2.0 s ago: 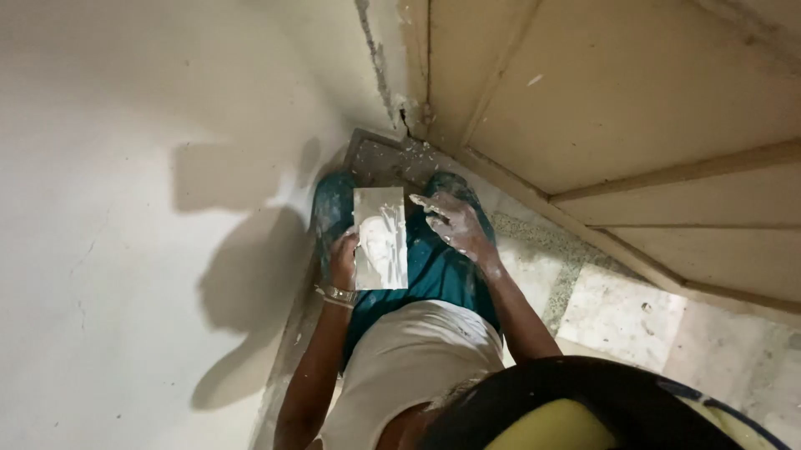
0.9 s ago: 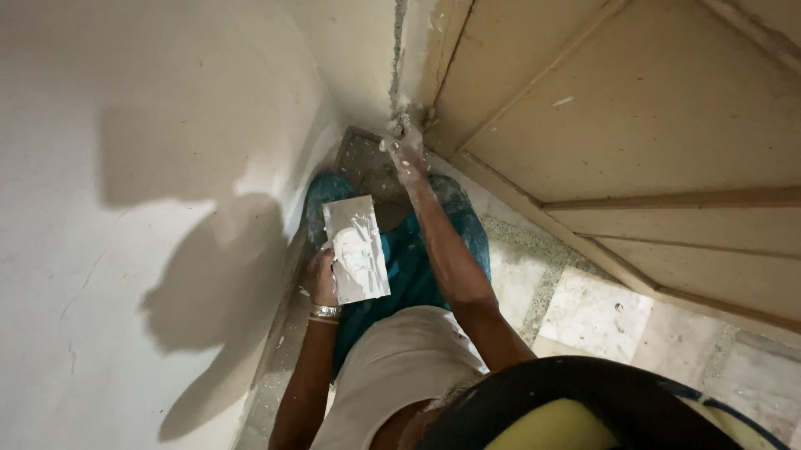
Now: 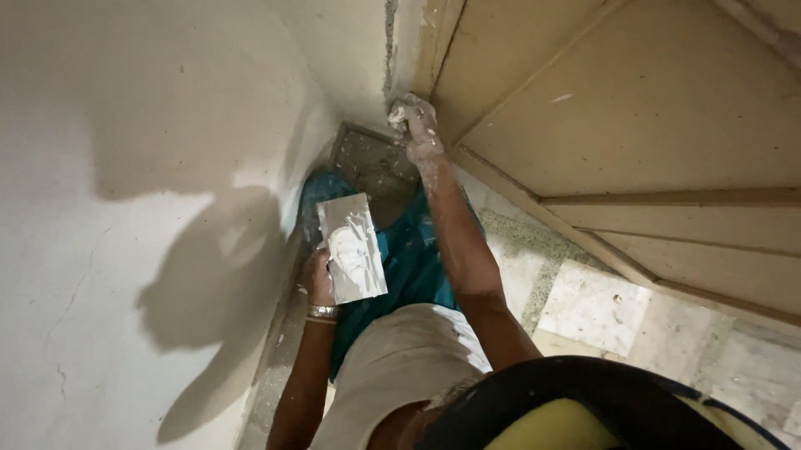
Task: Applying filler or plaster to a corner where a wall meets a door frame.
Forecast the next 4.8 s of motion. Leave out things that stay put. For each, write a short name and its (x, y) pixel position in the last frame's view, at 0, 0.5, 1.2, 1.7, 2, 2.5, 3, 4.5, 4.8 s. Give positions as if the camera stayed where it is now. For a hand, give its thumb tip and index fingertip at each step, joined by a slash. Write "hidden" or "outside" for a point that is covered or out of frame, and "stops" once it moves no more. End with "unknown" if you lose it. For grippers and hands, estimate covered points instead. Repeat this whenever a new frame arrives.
right hand: (398, 107)/(396, 99) (391, 121)/(390, 107) (387, 120)/(393, 106) (406, 113)/(391, 105) (390, 129)/(387, 128) (377, 113)/(377, 113) (381, 125)/(384, 118) (402, 149)/(404, 116) (405, 142)/(398, 116)

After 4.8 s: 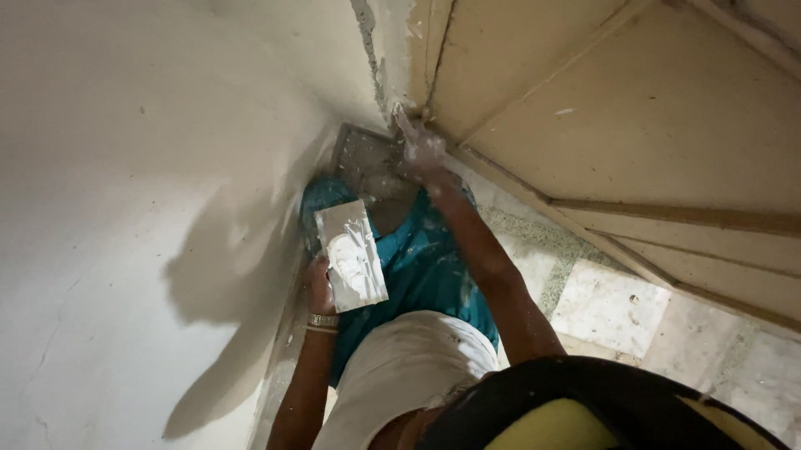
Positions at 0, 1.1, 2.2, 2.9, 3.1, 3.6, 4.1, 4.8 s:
rectangular metal putty blade with white filler: (350, 255) (351, 253) (349, 253) (351, 250) (352, 250) (362, 239) (358, 235) (349, 236)
left hand: (325, 260)/(337, 252) (326, 256)/(339, 247) (323, 254)/(334, 248) (329, 256)/(333, 251) (329, 258)/(329, 252) (335, 244)/(342, 244) (332, 234)/(340, 232) (320, 240)/(330, 233)
right hand: (408, 138)/(400, 110) (409, 130)/(400, 107) (405, 123)/(399, 96) (408, 131)/(398, 102) (414, 152)/(398, 127) (403, 234)/(380, 216) (387, 251)/(370, 236) (406, 170)/(399, 127)

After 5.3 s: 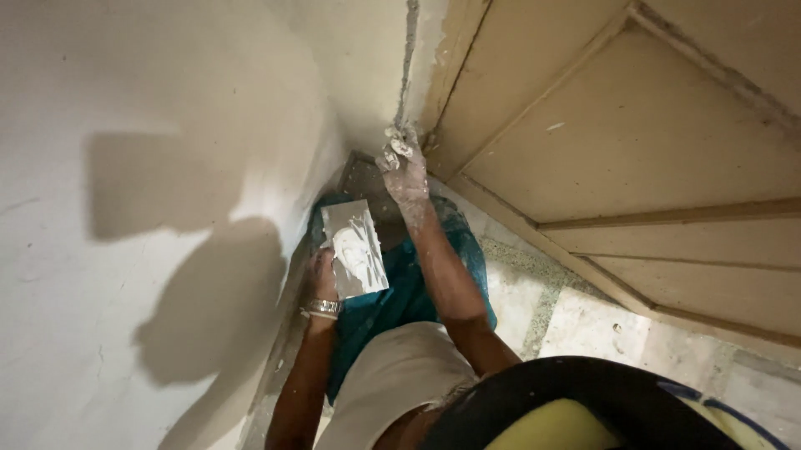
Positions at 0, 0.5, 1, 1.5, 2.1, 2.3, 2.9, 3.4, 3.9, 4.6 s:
rectangular metal putty blade with white filler: (355, 249) (353, 250) (355, 248) (350, 247) (369, 245) (368, 246) (370, 268) (359, 246) (347, 251) (354, 252)
left hand: (329, 249)/(337, 246) (328, 249)/(337, 246) (329, 248)/(337, 244) (331, 254)/(328, 245) (343, 242)/(351, 241) (343, 243)/(351, 245) (350, 255)/(354, 250) (333, 247)/(337, 244) (323, 252)/(328, 250) (330, 252)/(334, 247)
right hand: (397, 144)/(400, 126) (390, 153)/(389, 146) (390, 137)/(389, 130) (403, 162)/(408, 129) (413, 248)/(398, 228) (406, 245)/(387, 226) (386, 250)/(366, 242) (411, 276)/(392, 267) (398, 184)/(396, 154) (406, 170)/(397, 160)

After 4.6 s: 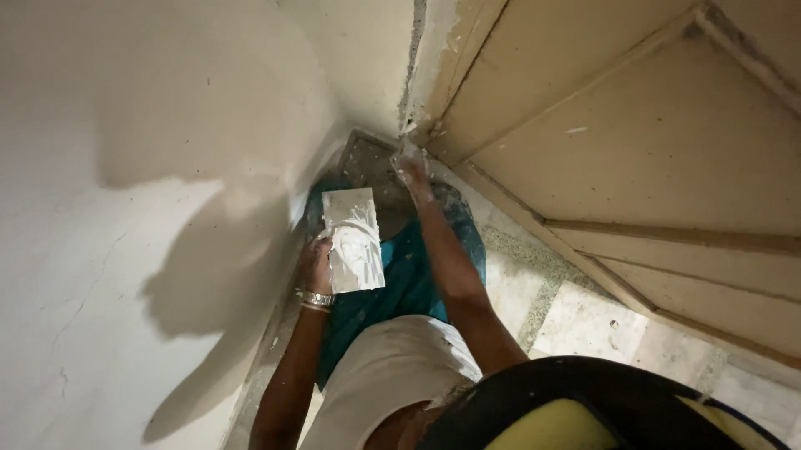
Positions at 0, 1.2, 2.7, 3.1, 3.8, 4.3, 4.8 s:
left hand: (328, 239)/(332, 234) (330, 237)/(340, 234) (324, 244)/(330, 238) (328, 250)/(331, 247) (334, 259)/(335, 251) (332, 254)/(335, 250) (331, 253)/(332, 250)
right hand: (410, 154)/(401, 142) (414, 236)/(404, 215) (418, 201)/(413, 189) (416, 145)/(410, 140) (402, 149)/(406, 139) (406, 171)/(414, 152) (393, 158)/(401, 142)

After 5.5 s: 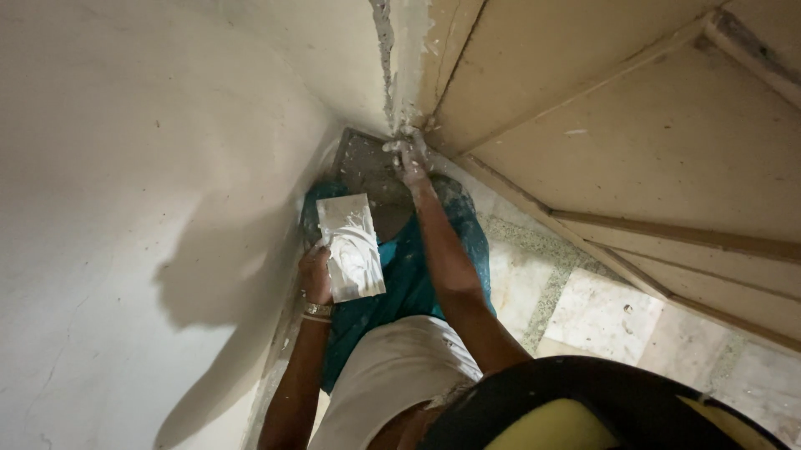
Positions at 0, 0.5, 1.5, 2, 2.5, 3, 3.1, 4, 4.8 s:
rectangular metal putty blade with white filler: (350, 247) (349, 246) (344, 240) (343, 251) (342, 249) (338, 243) (338, 243) (338, 245) (333, 254)
left hand: (327, 249)/(332, 246) (329, 254)/(328, 243) (316, 243)/(326, 240) (319, 254)/(326, 246) (324, 254)/(322, 249) (314, 247)/(318, 238) (314, 247)/(318, 238) (316, 252)/(318, 246) (307, 257)/(315, 249)
right hand: (401, 137)/(403, 128) (398, 123)/(390, 125) (429, 129)/(415, 115) (381, 150)/(384, 129) (384, 163)/(371, 148) (394, 136)/(389, 106) (391, 154)/(391, 108) (395, 153)/(386, 139) (396, 128)/(385, 115)

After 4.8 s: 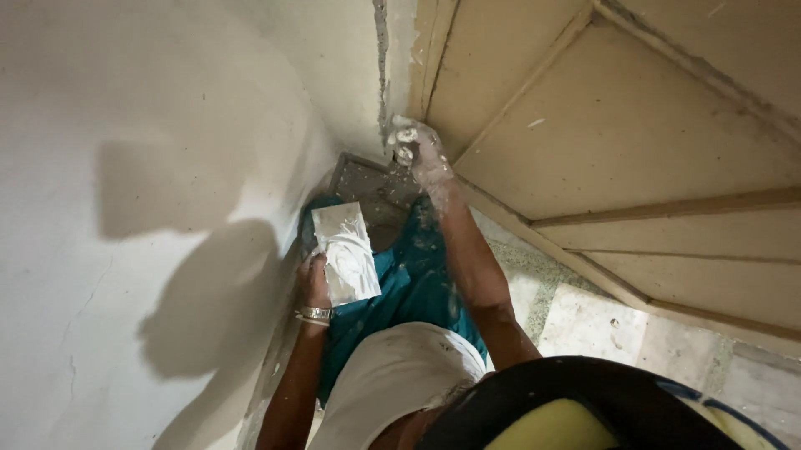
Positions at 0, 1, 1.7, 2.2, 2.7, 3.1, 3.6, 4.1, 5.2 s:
right hand: (405, 131)/(395, 122) (418, 236)/(394, 224) (387, 182)/(374, 181) (376, 149)/(383, 142) (360, 126)/(350, 131) (368, 199)/(393, 152) (364, 166)/(391, 130) (367, 186)/(366, 183) (399, 244)/(384, 221)

